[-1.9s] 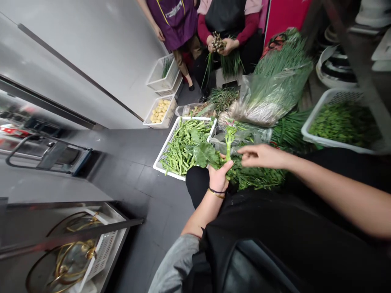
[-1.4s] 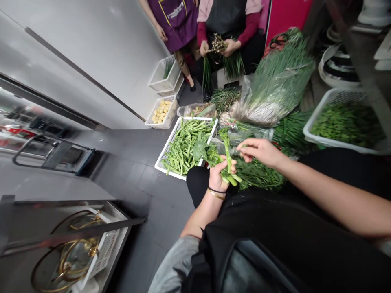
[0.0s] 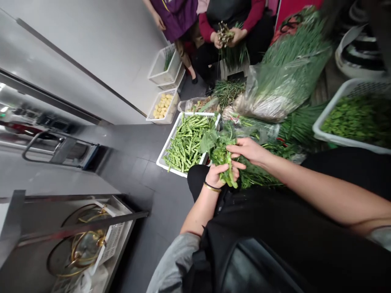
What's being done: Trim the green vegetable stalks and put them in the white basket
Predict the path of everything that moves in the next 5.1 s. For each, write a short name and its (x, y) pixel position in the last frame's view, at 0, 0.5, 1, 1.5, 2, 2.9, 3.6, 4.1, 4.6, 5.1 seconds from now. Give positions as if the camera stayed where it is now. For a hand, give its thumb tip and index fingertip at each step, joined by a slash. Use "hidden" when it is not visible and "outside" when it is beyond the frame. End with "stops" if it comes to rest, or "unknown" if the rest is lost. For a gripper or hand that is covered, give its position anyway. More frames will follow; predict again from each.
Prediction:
small bunch of broccolini stalks: (224, 158) (224, 162) (219, 161) (223, 161) (171, 137) (226, 159) (230, 159) (232, 163) (221, 161) (215, 156)
left hand: (231, 166)/(237, 160) (233, 163)/(230, 163) (223, 160)/(225, 162) (233, 164)/(230, 163) (184, 136)/(183, 136) (229, 164)/(231, 160) (238, 166)/(236, 161) (229, 162)/(236, 165) (226, 161)/(225, 161) (221, 156)/(220, 156)
right hand: (225, 149)/(230, 154) (234, 150)/(238, 153) (253, 181)/(257, 175) (231, 161)/(239, 164) (263, 179)/(259, 174) unknown

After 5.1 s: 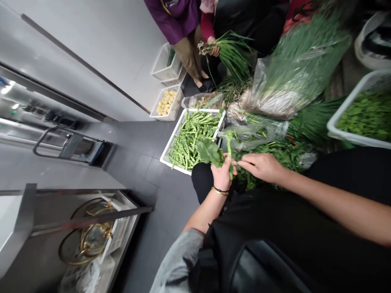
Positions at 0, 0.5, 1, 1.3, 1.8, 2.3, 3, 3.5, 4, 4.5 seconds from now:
small bunch of broccolini stalks: (220, 155) (187, 132) (236, 161) (234, 162) (223, 151) (228, 153) (238, 154) (237, 154) (230, 156) (240, 160)
left hand: (227, 154)/(225, 154) (198, 135)/(199, 133) (242, 162)/(253, 163) (240, 172)/(251, 164) (230, 155)/(228, 156) (231, 155)/(235, 159) (236, 154)/(245, 164) (242, 159)/(237, 162) (236, 158)/(232, 164) (243, 161)/(244, 163)
right hand: (242, 162)/(249, 168) (263, 170)/(259, 161) (242, 154)/(246, 158) (243, 152)/(245, 156) (244, 167)/(244, 168) (242, 161)/(244, 167) (243, 157)/(249, 161) (250, 167)/(254, 166) (255, 189)/(257, 181) (243, 154)/(249, 157)

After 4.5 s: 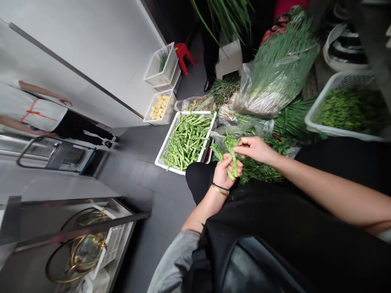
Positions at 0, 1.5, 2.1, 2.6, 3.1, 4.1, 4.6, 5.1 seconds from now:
small bunch of broccolini stalks: (230, 155) (227, 154) (207, 143) (216, 144) (227, 159) (232, 148) (223, 148) (225, 148)
left hand: (233, 155)/(234, 158) (231, 152)/(232, 152) (210, 142)/(208, 143) (221, 146)/(222, 147) (233, 156)/(239, 159) (236, 154)/(233, 160) (227, 151)/(231, 152) (225, 150)/(229, 152)
right hand: (232, 148)/(238, 152) (235, 157)/(241, 158) (260, 132)/(264, 132) (236, 144)/(235, 141) (230, 151)/(235, 154) (231, 153)/(237, 157) (247, 178)/(256, 181) (236, 185)/(243, 188)

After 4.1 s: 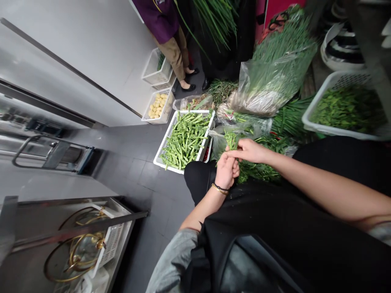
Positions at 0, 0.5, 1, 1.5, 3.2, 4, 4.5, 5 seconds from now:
small bunch of broccolini stalks: (231, 146) (222, 147) (224, 147) (230, 154) hidden hidden hidden hidden
large bunch of leafy broccolini stalks: hidden hidden hidden hidden (226, 138) (231, 146) (233, 143) (227, 132)
clear plastic bag of broccolini: (242, 132) (242, 132) (242, 132) (242, 132) (227, 121) (222, 121) (221, 119) (218, 120)
left hand: (235, 153)/(232, 159) (225, 150)/(230, 151) (224, 149)/(228, 151) (229, 154)/(227, 157) (212, 139)/(218, 139) (213, 139)/(217, 142) (211, 140)/(213, 144) (212, 137)/(212, 131)
right hand: (230, 152)/(236, 155) (246, 177)/(254, 180) (234, 184)/(242, 187) (230, 152)/(236, 158) (229, 137)/(232, 137) (238, 146)/(236, 143) (242, 141)/(239, 140) (242, 128)/(239, 129)

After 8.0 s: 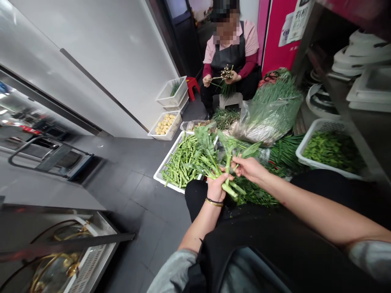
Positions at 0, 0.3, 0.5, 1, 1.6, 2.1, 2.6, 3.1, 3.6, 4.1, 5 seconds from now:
large bunch of leafy broccolini stalks: (219, 165) (219, 168) (226, 168) (214, 162) (224, 170) (216, 169) (180, 154) (224, 167) (225, 167) (226, 172) (216, 170)
left hand: (227, 173)/(222, 169) (225, 175)/(224, 170) (233, 176)/(231, 172) (226, 172)/(221, 170) (230, 174)/(228, 172) (223, 171)/(218, 171) (190, 154)/(187, 154) (232, 169)/(230, 166) (233, 172)/(230, 169) (230, 174)/(226, 173) (222, 172)/(219, 170)
right hand: (230, 159)/(233, 166) (249, 179)/(241, 169) (237, 152)/(236, 152) (248, 186)/(252, 180) (238, 163)/(237, 165) (239, 173)/(247, 181) (244, 181)/(247, 184) (235, 161)/(241, 169) (230, 155)/(235, 164) (252, 195)/(257, 196) (242, 185)/(248, 188)

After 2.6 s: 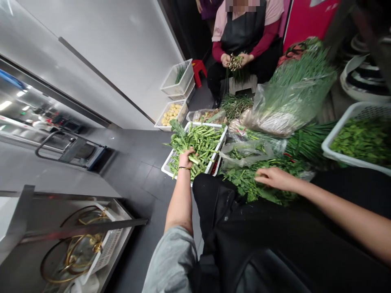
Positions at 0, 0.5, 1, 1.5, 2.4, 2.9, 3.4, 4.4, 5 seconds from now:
large bunch of leafy broccolini stalks: (186, 146) (234, 162) (235, 163) (236, 168) (225, 166) (234, 161) (232, 161) (230, 159) (238, 166)
left hand: (196, 147)/(192, 146) (243, 165)/(241, 161) (245, 169)/(241, 164) (240, 170)/(236, 169) (231, 168)/(227, 166) (243, 174)/(240, 169) unknown
right hand: (255, 177)/(258, 179) (247, 156)/(254, 164) (241, 150)/(247, 159) (264, 192)/(269, 193) (253, 182)/(259, 184) (238, 151)/(246, 154) (246, 166)/(247, 169) unknown

